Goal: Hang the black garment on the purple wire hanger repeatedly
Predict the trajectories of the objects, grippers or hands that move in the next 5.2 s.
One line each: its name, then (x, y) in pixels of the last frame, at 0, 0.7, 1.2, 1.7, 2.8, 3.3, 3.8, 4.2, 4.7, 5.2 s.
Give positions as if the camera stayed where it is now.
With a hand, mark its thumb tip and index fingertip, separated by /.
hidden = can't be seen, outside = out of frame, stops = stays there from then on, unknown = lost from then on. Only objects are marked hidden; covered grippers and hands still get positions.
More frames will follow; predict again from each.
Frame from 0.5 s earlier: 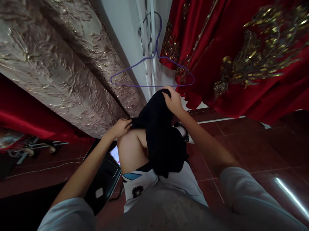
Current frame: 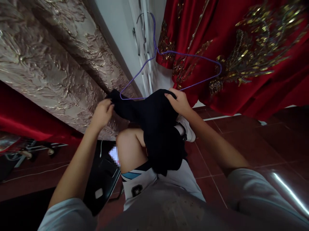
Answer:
black garment: (157, 125) (165, 113) (164, 110) (169, 105) (152, 143) (153, 118) (160, 110) (161, 109) (158, 107) (157, 109)
purple wire hanger: (157, 55) (151, 52) (148, 53) (153, 53) (124, 113) (119, 69) (141, 53) stops
left hand: (113, 100)/(114, 101) (128, 75)/(127, 77) (126, 68)/(125, 59) (123, 75)/(124, 80) (124, 116)/(122, 120) (99, 100)/(100, 92) (148, 119)/(154, 107) (148, 119)/(149, 108) (149, 132)/(143, 122) (152, 138)/(153, 133)
right hand: (165, 94)/(171, 100) (208, 81)/(215, 68) unknown

